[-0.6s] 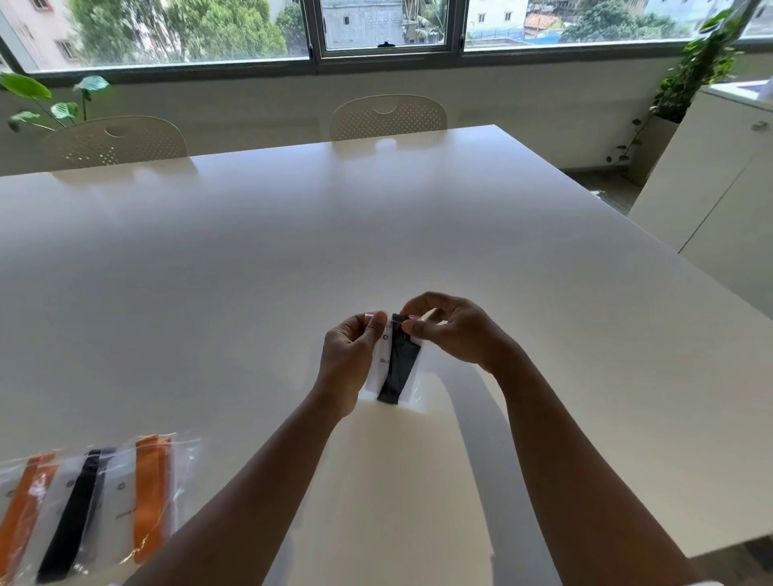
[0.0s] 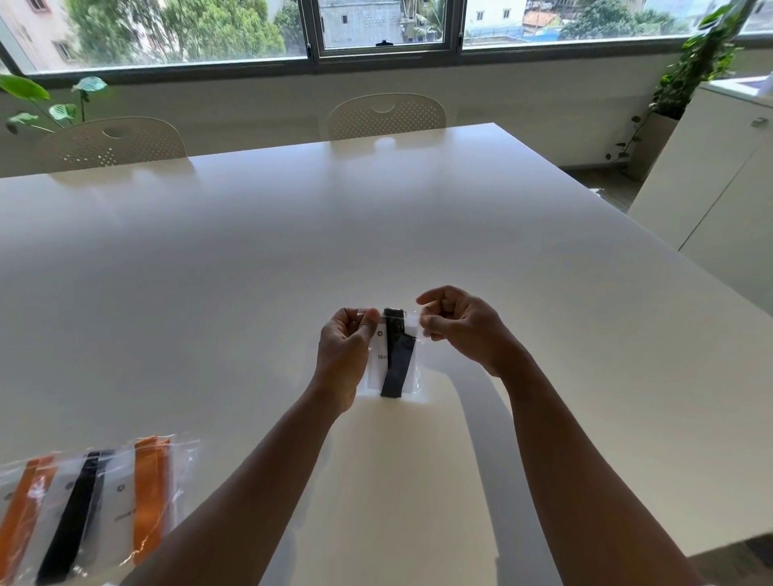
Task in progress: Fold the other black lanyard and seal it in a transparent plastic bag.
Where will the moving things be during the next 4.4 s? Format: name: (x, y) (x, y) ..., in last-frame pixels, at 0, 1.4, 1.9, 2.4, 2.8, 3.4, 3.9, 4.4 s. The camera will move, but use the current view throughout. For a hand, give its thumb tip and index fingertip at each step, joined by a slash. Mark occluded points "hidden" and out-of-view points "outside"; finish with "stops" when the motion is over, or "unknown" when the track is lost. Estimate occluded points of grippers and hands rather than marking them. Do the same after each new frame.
clear bag with black lanyard: (395, 355) (402, 356) (403, 357) (406, 357) (408, 367) (403, 372) (388, 383) (291, 429)
left hand: (372, 310)/(375, 319) (371, 319)/(375, 324) (380, 319)/(380, 331) (382, 317)/(387, 323) (396, 320)/(398, 328) (382, 324)/(386, 335) (351, 334)/(366, 341) (254, 375)/(257, 390)
right hand: (421, 319)/(417, 305) (425, 317)/(426, 303) (427, 318)/(446, 309) (420, 315)/(437, 302) (416, 324)/(441, 308) (414, 330)/(441, 322) (402, 338)/(414, 328) (320, 387)/(331, 372)

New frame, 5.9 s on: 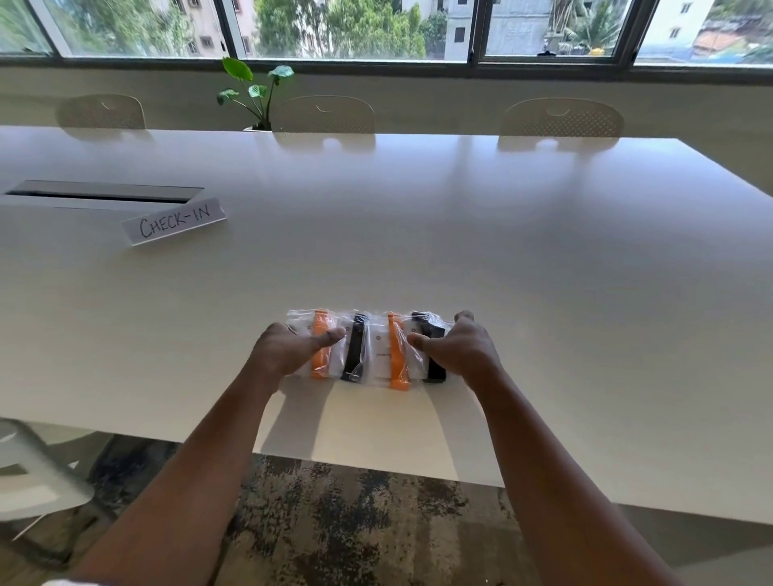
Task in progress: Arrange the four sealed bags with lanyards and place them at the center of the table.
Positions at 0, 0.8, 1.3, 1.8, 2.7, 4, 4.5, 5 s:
clear bag with black lanyard: (429, 344) (407, 343) (390, 322) (353, 290) (246, 248) (227, 235) (220, 230) (218, 225)
clear bag with orange lanyard: (314, 343) (321, 344) (302, 332) (266, 312) (164, 270) (136, 265) (134, 262) (135, 257)
clear bag with black lanyard: (354, 347) (350, 343) (333, 326) (295, 298) (188, 258) (167, 250) (170, 249) (170, 244)
clear bag with orange lanyard: (391, 350) (377, 350) (363, 328) (330, 294) (218, 251) (199, 242) (190, 236) (187, 232)
left hand: (345, 330)/(307, 346) (369, 360)/(334, 353) (344, 344)/(338, 341) (290, 302)/(290, 305) (182, 258)/(186, 268) (153, 260)/(89, 250) (177, 260)/(159, 247) (174, 254)/(151, 245)
right hand: (409, 334)/(454, 323) (383, 341)/(433, 331) (372, 322)/(395, 318) (346, 288)/(355, 287) (240, 248)/(251, 242) (220, 227)/(242, 220) (206, 242)/(209, 225) (200, 241)/(208, 223)

